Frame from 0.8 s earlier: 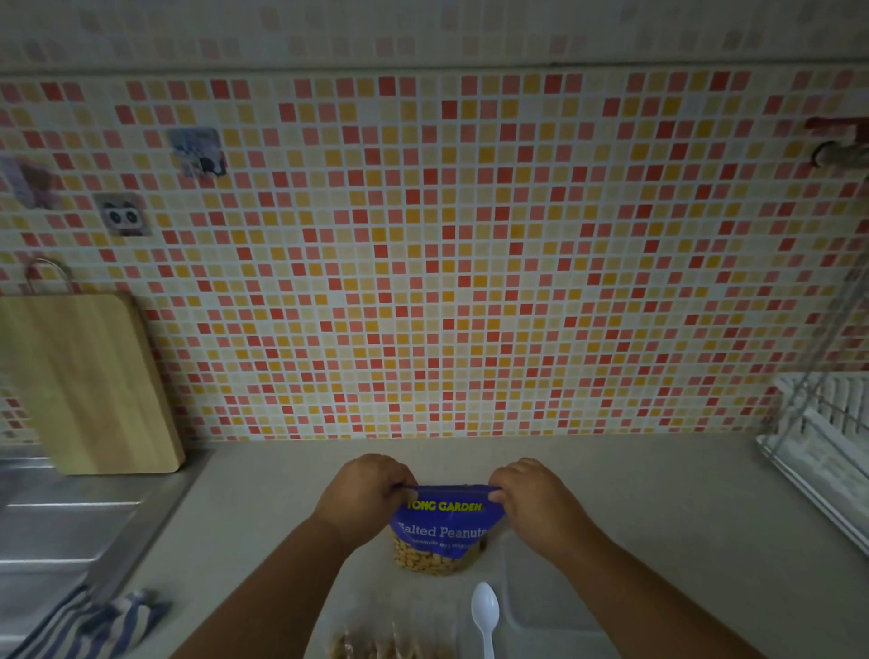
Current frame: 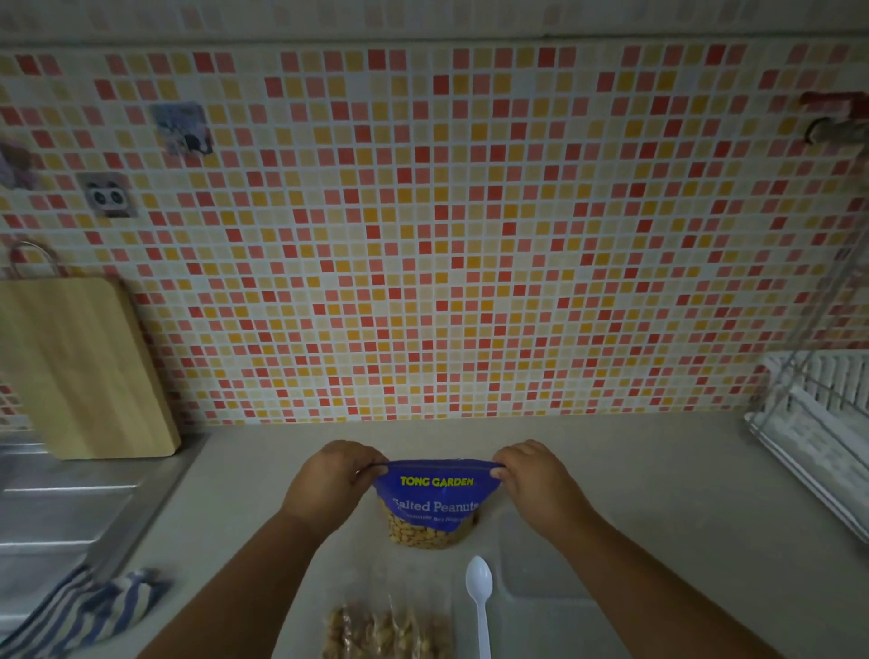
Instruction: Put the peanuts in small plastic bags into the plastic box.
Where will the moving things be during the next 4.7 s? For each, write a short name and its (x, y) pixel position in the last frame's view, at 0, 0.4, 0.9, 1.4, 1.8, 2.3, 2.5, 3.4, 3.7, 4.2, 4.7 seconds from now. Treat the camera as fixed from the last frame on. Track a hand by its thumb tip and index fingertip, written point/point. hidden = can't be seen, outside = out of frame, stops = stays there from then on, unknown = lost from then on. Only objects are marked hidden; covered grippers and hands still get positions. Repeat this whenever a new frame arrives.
small clear bag of peanuts: (387, 621) (387, 621) (387, 621) (387, 621) (387, 621) (387, 621) (389, 625) (450, 569) (564, 640) outside (558, 658)
clear plastic box: (546, 560) (546, 560) outside (563, 656) stops
clear plastic lid: (546, 549) (546, 549) (546, 654) (564, 557) (538, 551) hidden hidden hidden (558, 545) stops
left hand: (380, 460)/(386, 453) (455, 600)/(448, 511) outside/(479, 568) outside/(482, 591) (485, 644)/(491, 589) (417, 616)/(400, 564) (371, 572)/(337, 542) (435, 530)/(438, 530) (539, 594)/(533, 597) (529, 618)/(520, 595) outside/(524, 619)
right hand: (492, 464)/(495, 466) (572, 615)/(532, 510) outside/(526, 596) (595, 611)/(567, 500) (554, 595)/(533, 508) (452, 581)/(435, 572) (425, 584)/(405, 560) (478, 519)/(475, 523) (579, 580)/(584, 590) (584, 612)/(575, 604) (573, 649)/(562, 642)

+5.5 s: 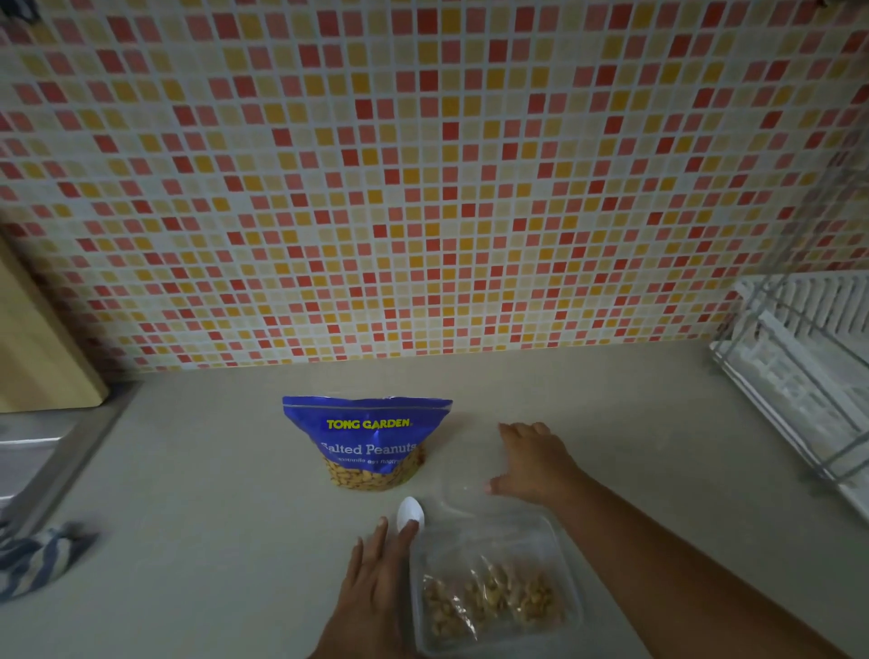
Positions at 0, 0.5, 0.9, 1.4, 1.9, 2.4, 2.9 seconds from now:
clear plastic box: (494, 582) (494, 582) (499, 588) (496, 588) (478, 580) (490, 535) (488, 487)
clear plastic lid: (485, 474) (505, 453) (499, 571) (492, 578) (477, 568) (492, 520) (491, 472)
left hand: (450, 619)/(414, 516) (463, 652)/(410, 514) (462, 658)/(403, 518) (462, 654)/(408, 511) (464, 603)/(455, 501) (480, 516)/(459, 484) (480, 477)/(459, 468)
right hand: (483, 481)/(501, 424) (523, 400)/(513, 401) (489, 506)/(476, 507) (477, 512)/(467, 509) (499, 530)/(495, 525) (513, 502)/(519, 500) (511, 459)/(512, 464)

